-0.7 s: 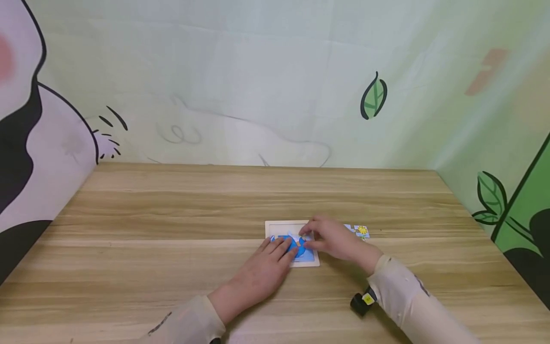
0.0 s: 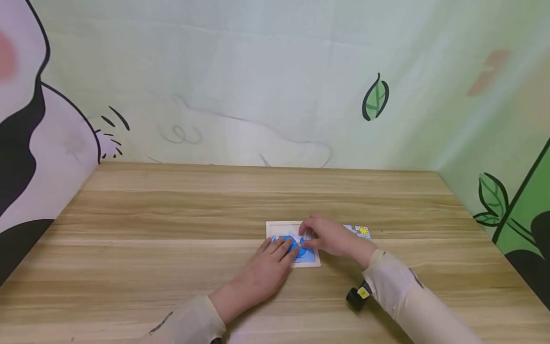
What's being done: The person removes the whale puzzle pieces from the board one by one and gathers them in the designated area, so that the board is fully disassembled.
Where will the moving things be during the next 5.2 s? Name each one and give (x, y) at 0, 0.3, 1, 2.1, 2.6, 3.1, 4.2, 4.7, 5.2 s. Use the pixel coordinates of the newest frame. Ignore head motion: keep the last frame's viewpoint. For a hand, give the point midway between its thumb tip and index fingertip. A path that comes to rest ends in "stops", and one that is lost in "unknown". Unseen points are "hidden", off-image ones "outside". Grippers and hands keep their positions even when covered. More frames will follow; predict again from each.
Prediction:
whale tail puzzle piece: (304, 242) (304, 241) (304, 243) (304, 241) (307, 247) (304, 243) (321, 227) (326, 233) (349, 233)
right hand: (297, 235) (297, 235) (299, 234) (300, 233) (303, 242) (301, 236) (315, 220) (322, 226) (341, 224)

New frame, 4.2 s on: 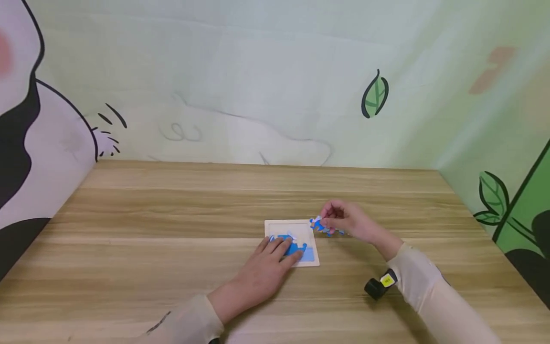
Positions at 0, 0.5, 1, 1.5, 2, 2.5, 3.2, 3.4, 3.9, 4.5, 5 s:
whale tail puzzle piece: (319, 226) (324, 232) (347, 232) (363, 241) (369, 246) stops
right hand: (313, 218) (321, 225) (340, 223) (353, 230) (357, 235) (357, 235) (345, 222) (337, 220) (308, 225) (289, 229) (287, 230)

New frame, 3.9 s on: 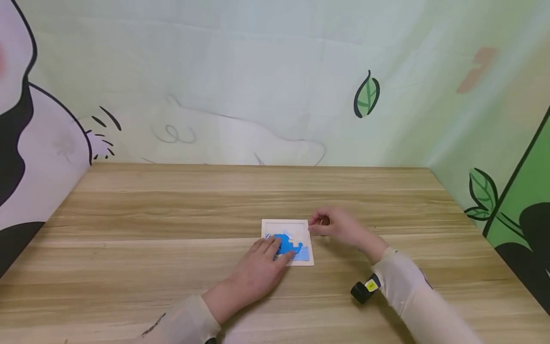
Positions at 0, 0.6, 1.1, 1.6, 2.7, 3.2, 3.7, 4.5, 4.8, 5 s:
blue whale body puzzle piece: (286, 241) (286, 241) (287, 241) (287, 241) (286, 238) (288, 240) (292, 237) (325, 235) (334, 239) (340, 241)
right hand: (304, 224) (285, 228) (283, 229) (281, 228) (281, 232) (286, 234) (292, 232) (317, 220) (325, 223) (330, 227)

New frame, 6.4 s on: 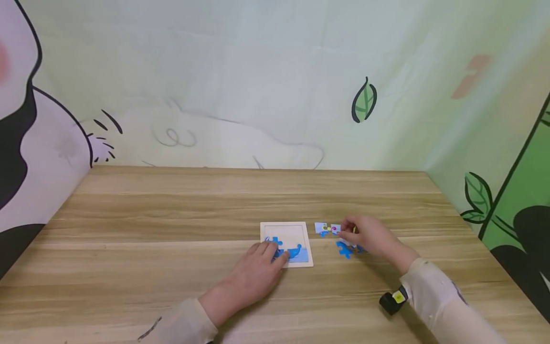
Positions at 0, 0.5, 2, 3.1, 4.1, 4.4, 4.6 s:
whale head puzzle piece: (273, 241) (273, 241) (271, 243) (275, 228) (315, 235) (321, 242) (323, 245)
left hand: (281, 251) (283, 258) (281, 263) stops
right hand: (333, 230) (309, 226) (266, 234) (268, 222) (303, 225) (309, 231) (311, 233)

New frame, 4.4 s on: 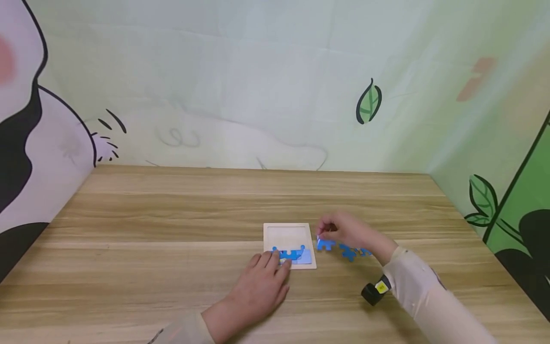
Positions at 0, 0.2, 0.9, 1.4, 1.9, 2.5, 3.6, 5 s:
whale head puzzle piece: (325, 244) (327, 247) (331, 253) stops
light blue corner puzzle piece: (304, 257) (304, 257) (304, 257) (304, 257) (304, 257) (304, 256) (305, 256) (335, 243)
right hand: (313, 232) (315, 235) (318, 240) (315, 238) (307, 239) (298, 246) (300, 247) (328, 231)

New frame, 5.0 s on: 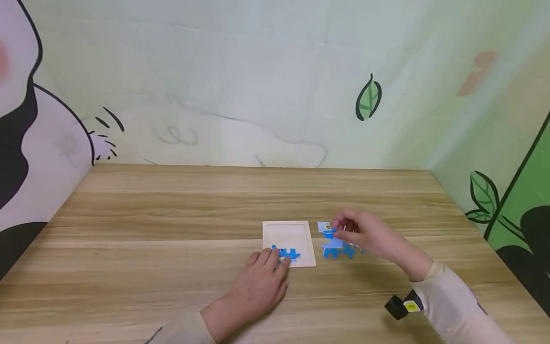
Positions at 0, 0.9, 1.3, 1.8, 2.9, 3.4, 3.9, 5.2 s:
light blue corner puzzle piece: (334, 241) (372, 259) (372, 265) (372, 267) hidden (373, 264) stops
right hand: (328, 229) (358, 242) (360, 247) (360, 247) (315, 239) (291, 245) (289, 248) (287, 247)

